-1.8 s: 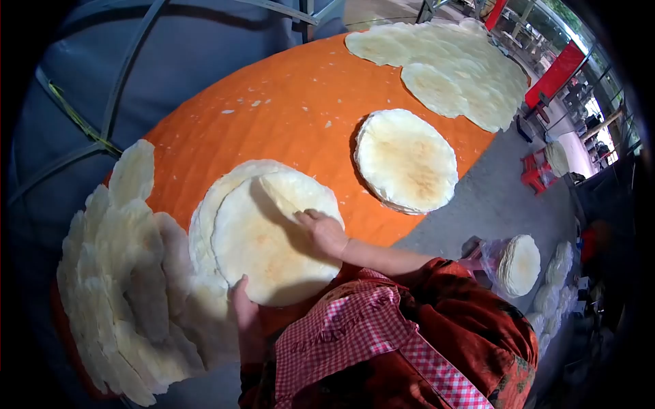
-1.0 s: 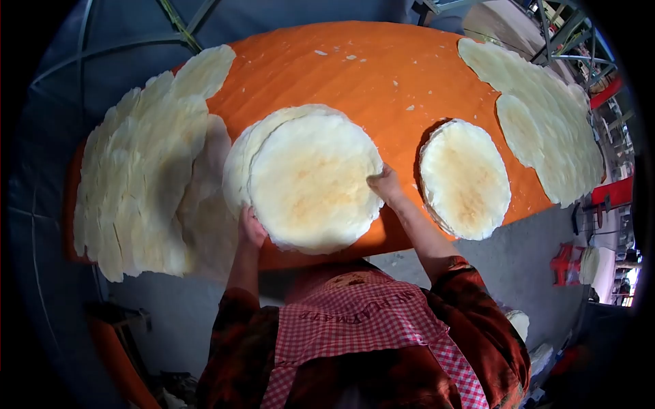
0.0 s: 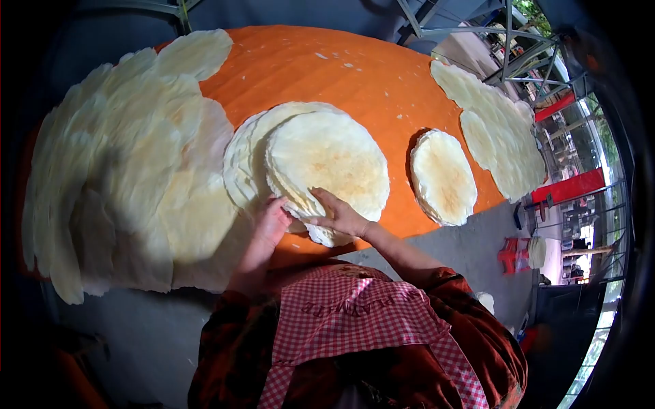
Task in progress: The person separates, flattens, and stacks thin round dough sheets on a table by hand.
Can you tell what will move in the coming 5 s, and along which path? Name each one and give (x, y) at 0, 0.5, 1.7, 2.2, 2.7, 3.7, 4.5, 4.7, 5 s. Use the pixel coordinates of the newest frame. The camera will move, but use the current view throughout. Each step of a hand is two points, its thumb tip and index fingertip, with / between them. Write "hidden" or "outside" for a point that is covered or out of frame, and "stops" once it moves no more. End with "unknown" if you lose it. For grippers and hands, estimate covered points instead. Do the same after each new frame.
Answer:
stack of round dough sheets: (327, 174) (327, 175) (327, 173) (328, 178) (323, 178) (319, 196) (448, 159) (431, 176) (426, 179)
left hand: (284, 197)/(286, 188) (294, 199)/(286, 181) (282, 201)/(286, 190) (289, 214)/(286, 200) (294, 205)/(295, 198) (283, 177)/(282, 178) (442, 156)/(435, 145) (430, 179)/(426, 169) (425, 181)/(419, 172)
right hand: (312, 223)/(313, 190) (307, 199)/(312, 178) (308, 214)/(312, 187) (305, 224)/(305, 195) (348, 245)/(352, 240) (380, 224)/(376, 215) (502, 189)/(503, 180) (475, 198)/(476, 191) (471, 202)/(474, 195)

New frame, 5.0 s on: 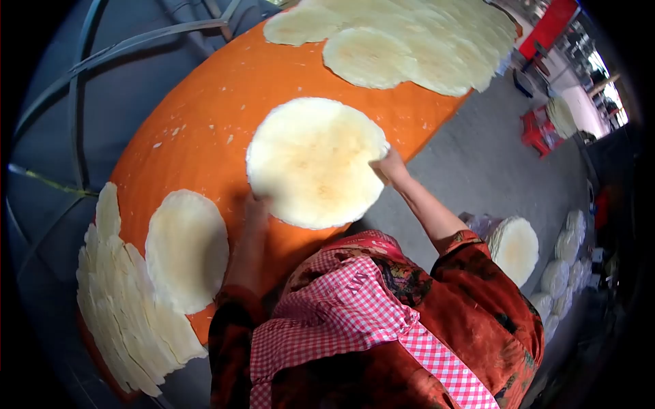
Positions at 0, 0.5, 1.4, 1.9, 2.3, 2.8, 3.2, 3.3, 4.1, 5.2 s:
stack of round dough sheets: (317, 162) (291, 171) stops
stack of round dough sheets: (187, 251) (187, 251) (184, 255) (179, 259) (182, 258) (166, 269) (179, 259) stops
left hand: (271, 197)/(266, 188) (223, 287)/(215, 289) (201, 312)/(199, 310) (200, 312)/(199, 309) (197, 307)/(198, 306) (184, 317)/(181, 315) (191, 309)/(195, 311) (192, 308)/(195, 309) (193, 311)/(194, 307) (201, 299)/(203, 301)
right hand: (370, 161)/(376, 145) (260, 241)/(256, 228) (190, 279)/(190, 272) (193, 295)/(184, 294) (203, 295)/(190, 287) (137, 260)/(132, 260) (197, 289)/(184, 285) (197, 284)/(189, 279) (207, 294)/(189, 286) (203, 295)/(189, 285)

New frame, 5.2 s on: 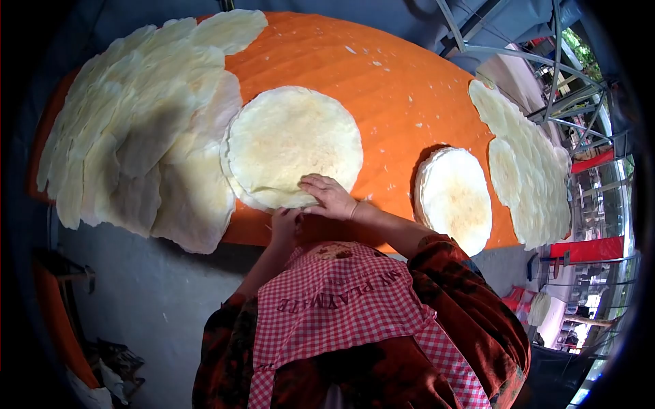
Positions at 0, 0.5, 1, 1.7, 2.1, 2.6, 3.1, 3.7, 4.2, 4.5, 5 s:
stack of round dough sheets: (294, 147) (292, 146) (303, 77) (295, 143) (293, 149) (272, 98) (278, 149) (281, 146) (282, 145) (304, 68) (295, 77)
left hand: (299, 208)/(299, 211) (298, 204)/(301, 211) (295, 206)/(299, 215) (296, 209)/(299, 217) (300, 205)/(302, 211) (256, 211)/(250, 208) (261, 213)/(258, 208) (271, 211)/(269, 204) (279, 201)/(280, 198) (277, 201)/(279, 199) (284, 207)/(288, 205)
right hand: (309, 208)/(303, 185) (311, 194)/(301, 181) outside (321, 169)/(317, 165) (314, 211)/(305, 190) (334, 93)/(320, 84) (296, 192)/(286, 175) (298, 204)/(291, 182) (300, 164)/(303, 161) outside (317, 121)/(304, 105)

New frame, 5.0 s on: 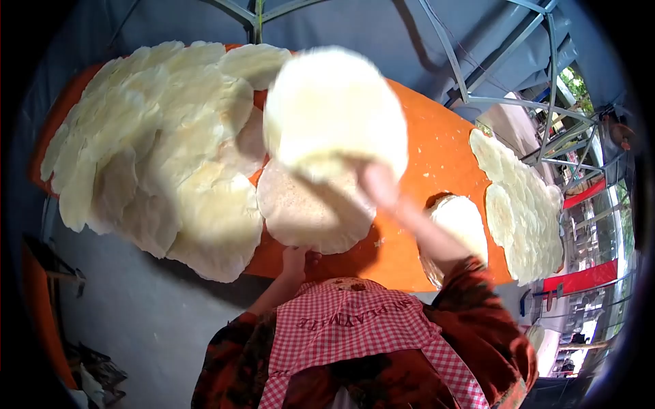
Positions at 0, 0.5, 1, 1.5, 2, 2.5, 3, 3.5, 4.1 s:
stack of round dough sheets: (334, 128) (322, 191) (346, 156) (340, 210) (345, 210) (337, 212) (342, 217) (340, 221) (342, 230)
left hand: (309, 245)/(312, 244) (312, 247)/(316, 245) (294, 228)/(288, 220) (293, 231)/(290, 224) (294, 221)/(296, 215) (297, 236)/(288, 221) (302, 242)/(302, 236) (287, 235)/(287, 230) (289, 232)/(293, 231)
right hand: (355, 173)/(345, 156) (325, 248)/(317, 228) (379, 146)/(379, 139) (388, 203)/(386, 204) (396, 217)/(388, 215) (385, 212)/(386, 209) (393, 205)/(387, 209) (406, 223)/(393, 226) (388, 225)/(385, 228)

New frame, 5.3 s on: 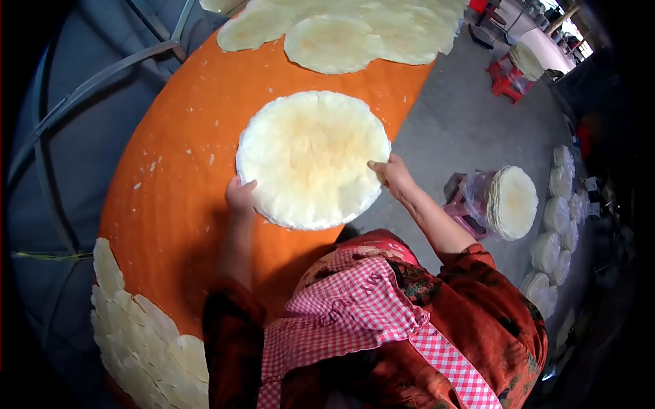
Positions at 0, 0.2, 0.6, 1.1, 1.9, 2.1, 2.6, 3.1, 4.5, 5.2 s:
stack of round dough sheets: (313, 158) (308, 158) (295, 159) stops
thin round dough sheet: (190, 368) (190, 368) (190, 368) (190, 368) (204, 387) (207, 394) (218, 394) (215, 398) (156, 388) (154, 405)
left hand: (255, 180)/(250, 172) (241, 179)/(230, 174) (271, 159)/(256, 141) (234, 199)/(220, 192) (240, 396)/(237, 388) (239, 398)/(235, 391) (237, 401)/(234, 393) (234, 403)/(231, 395) outside outside
right hand: (370, 163)/(368, 158) (374, 159)/(381, 156) (350, 152)/(359, 125) (370, 145)/(384, 117) (246, 401)/(239, 399) outside (204, 406)/outside (194, 403)/(195, 408) (179, 384)/(173, 385) outside

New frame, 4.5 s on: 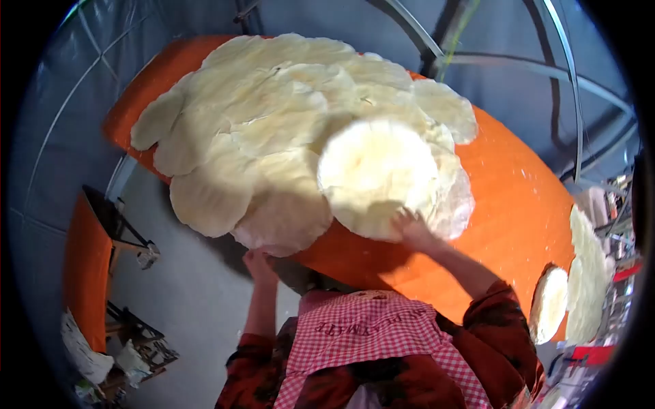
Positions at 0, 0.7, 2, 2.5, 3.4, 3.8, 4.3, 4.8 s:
thin round dough sheet: (377, 179) (337, 162) hidden hidden hidden hidden hidden hidden
thin round dough sheet: (212, 194) (243, 195) hidden hidden hidden hidden hidden hidden
thin round dough sheet: hidden hidden (358, 109) (356, 139) stops
thin round dough sheet: (186, 143) (186, 143) (186, 143) (186, 143) (191, 85) (251, 86) (256, 98) (275, 116)
left hand: (263, 249)/(262, 247) (232, 246)/(244, 234) (359, 156)/(361, 153) (175, 175)/(173, 178) (163, 59)/(168, 60) (226, 137)/(228, 135) (234, 138)/(235, 139) (237, 129)/(246, 128)
right hand: (395, 229)/(389, 217) (279, 181)/(280, 177) (406, 155)/(393, 135) (292, 197)/(287, 187) (189, 46)/(179, 45) (251, 114)/(247, 103) (254, 118)/(249, 111) (282, 152)/(276, 129)

